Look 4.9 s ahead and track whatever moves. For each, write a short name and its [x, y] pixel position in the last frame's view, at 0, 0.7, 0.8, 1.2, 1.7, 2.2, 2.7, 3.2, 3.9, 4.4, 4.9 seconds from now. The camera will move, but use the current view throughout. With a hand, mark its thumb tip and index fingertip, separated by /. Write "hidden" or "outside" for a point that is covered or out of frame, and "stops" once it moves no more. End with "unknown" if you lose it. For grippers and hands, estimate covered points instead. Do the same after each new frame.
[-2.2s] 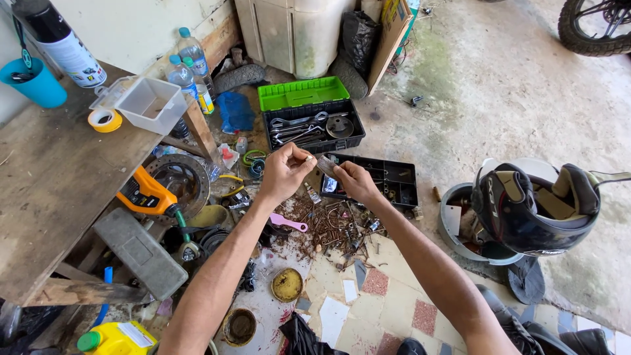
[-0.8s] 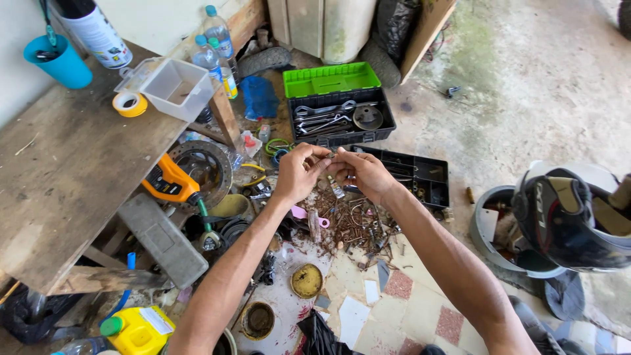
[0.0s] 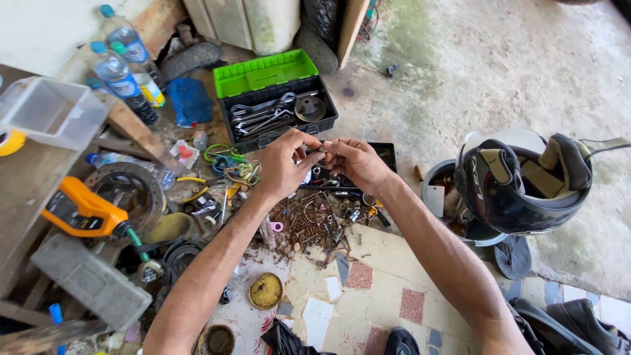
small metal screw: [324, 147] [384, 132] [386, 130] [373, 137] [371, 148] hidden hidden hidden hidden hidden hidden
left hand: [324, 154]/[317, 146] [383, 135]/[383, 127] [385, 132]/[385, 125] [373, 138]/[374, 132] [359, 150]/[361, 142] [354, 146]/[354, 139] [353, 152]/[354, 142] [310, 182]/[306, 171] [285, 203]/[282, 197] [270, 201]/[269, 194] [270, 176]/[271, 169]
right hand: [329, 144]/[329, 153] [388, 130]/[385, 136] [389, 129]/[386, 134] [375, 137]/[374, 138] [371, 150]/[372, 143] [368, 148]/[371, 144] [368, 162]/[370, 154] [329, 200]/[328, 194] [300, 213]/[299, 207] [308, 204]/[310, 209] [284, 181]/[282, 183]

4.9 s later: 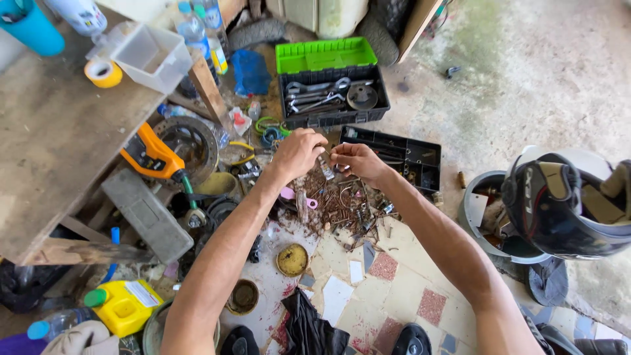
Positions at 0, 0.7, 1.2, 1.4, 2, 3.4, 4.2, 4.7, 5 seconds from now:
small grey-brown abrasive block: [302, 205] [302, 205] [302, 205] [298, 208] [324, 169] [340, 138] [337, 129] [346, 140] [348, 142]
long thin metal nail: [328, 150] [318, 158] [317, 154] [317, 153] [316, 149] hidden hidden [331, 142] [333, 144]
left hand: [322, 149]/[324, 144] [312, 162]/[310, 162] [273, 182]/[276, 179] [277, 185]/[279, 182] [312, 153]/[311, 154] [333, 151]/[340, 139] [324, 146]/[341, 139] [329, 149]/[327, 145] [331, 151]/[330, 145]
right hand: [332, 157]/[330, 159] [343, 154]/[338, 162] [305, 206]/[317, 207] [299, 216]/[310, 211] [323, 175]/[325, 169] [339, 140]/[345, 126] [344, 130]/[348, 114] [348, 126]/[335, 132] [338, 141]/[333, 145]

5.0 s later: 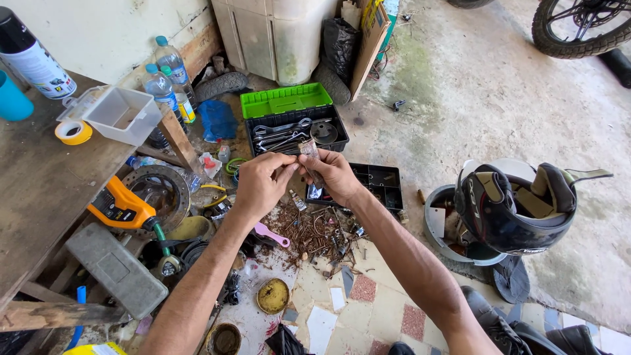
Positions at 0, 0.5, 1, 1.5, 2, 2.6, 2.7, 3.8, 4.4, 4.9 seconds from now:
small grey-brown abrasive block: [311, 156] [311, 152] [306, 143] [292, 132] [273, 174] hidden hidden [287, 222] stops
small dark cloth: [261, 243] [261, 243] [261, 243] [261, 243] [261, 243] [261, 243] [256, 239] [322, 143] [345, 151] [345, 137]
long thin metal nail: [298, 160] [295, 157] [286, 149] [280, 161] hidden hidden hidden [314, 133] hidden hidden
left hand: [297, 166]/[295, 161] [290, 159]/[295, 166] [277, 151]/[279, 150] [275, 168]/[275, 166] [248, 184]/[249, 183] [241, 213]/[241, 213] [239, 213]/[238, 213] [310, 142]/[313, 145] [337, 160]/[335, 167] [329, 159]/[327, 156]
right hand: [304, 158]/[300, 162] [302, 157]/[301, 161] [306, 148]/[311, 137] [292, 135]/[298, 131] [280, 178]/[277, 174] [271, 215]/[276, 210] [257, 228]/[268, 219] [329, 142]/[324, 133] [345, 150]/[339, 145] [350, 132]/[349, 127]

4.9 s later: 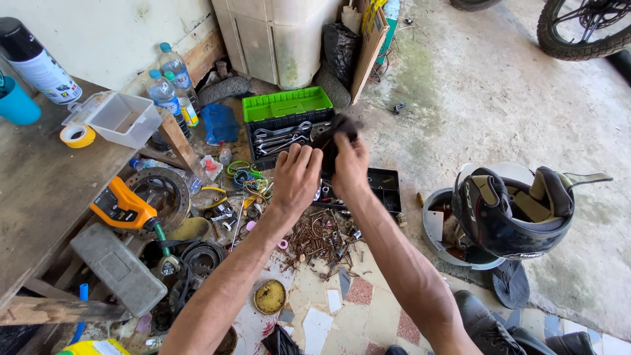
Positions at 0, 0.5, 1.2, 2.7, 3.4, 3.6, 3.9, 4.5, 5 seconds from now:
small dark cloth: [335, 138] [306, 149] [311, 139] [263, 246] stops
long thin metal nail: hidden [289, 145] hidden hidden [264, 170] [277, 167] [280, 160] [198, 153] [114, 112]
left hand: [317, 160]/[315, 156] [292, 148]/[298, 165] [301, 153]/[295, 160] [228, 202]/[231, 190] [256, 173]/[248, 156] [269, 171]/[262, 152] [268, 167]/[264, 151] [183, 156]/[180, 151] [109, 118]/[106, 111]
right hand: [339, 133]/[337, 128] [306, 152]/[299, 139] [306, 140]/[305, 133] [255, 222]/[260, 211] [278, 171]/[274, 166] [291, 169]/[286, 165] [300, 159]/[296, 158] [220, 152]/[218, 154] [156, 111]/[156, 116]

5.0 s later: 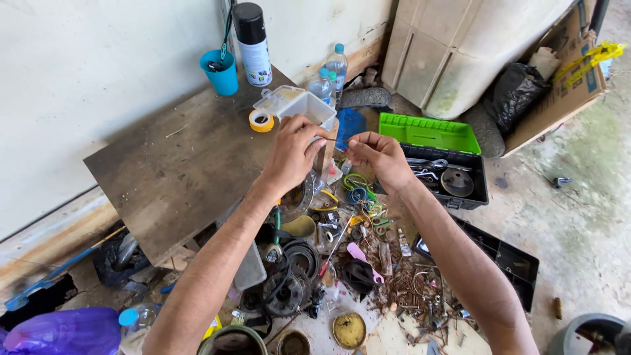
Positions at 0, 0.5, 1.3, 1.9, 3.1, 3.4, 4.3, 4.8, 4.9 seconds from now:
small dark cloth: [359, 277] [359, 277] [359, 277] [359, 277] [359, 277] [359, 277] [387, 249] [423, 230] [428, 231]
long thin metal nail: [329, 139] [319, 105] hidden hidden hidden hidden hidden hidden hidden
left hand: [323, 142]/[324, 136] [303, 108]/[304, 103] [318, 100]/[317, 92] [387, 125]/[388, 117] [396, 222]/[397, 217] [362, 242]/[364, 238] [380, 256]/[376, 251] [426, 223]/[434, 220] [430, 223]/[438, 221]
right hand: [354, 143]/[350, 145] [329, 105]/[329, 105] [350, 108]/[350, 104] [423, 142]/[424, 136] [422, 239]/[423, 233] [396, 251]/[395, 248] [410, 261]/[412, 256] [466, 246]/[453, 229] [455, 251]/[449, 230]

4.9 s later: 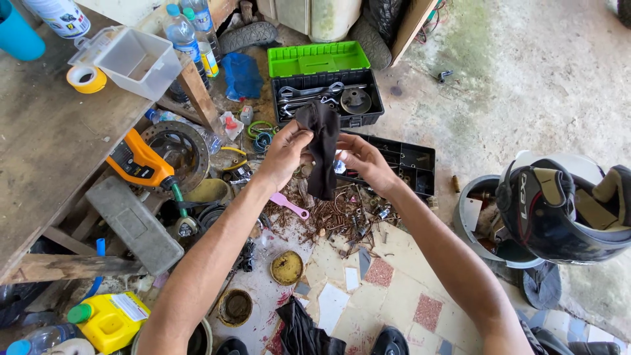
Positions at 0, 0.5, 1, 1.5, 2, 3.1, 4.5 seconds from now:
small dark cloth: [320, 146] [319, 134] [326, 147] [321, 154] [325, 156] [274, 180] [250, 196]
left hand: [311, 134]/[318, 129] [294, 124]/[300, 119] [318, 155]/[310, 127] [312, 143]/[308, 139] [319, 170]/[311, 136] [263, 179]/[256, 176] [327, 175]/[322, 166]
right hand: [340, 154]/[336, 137] [342, 141]/[341, 144] [335, 160]/[345, 109] [337, 142]/[332, 140] [330, 157]/[328, 128] [281, 166]/[282, 169] [361, 183]/[366, 172]

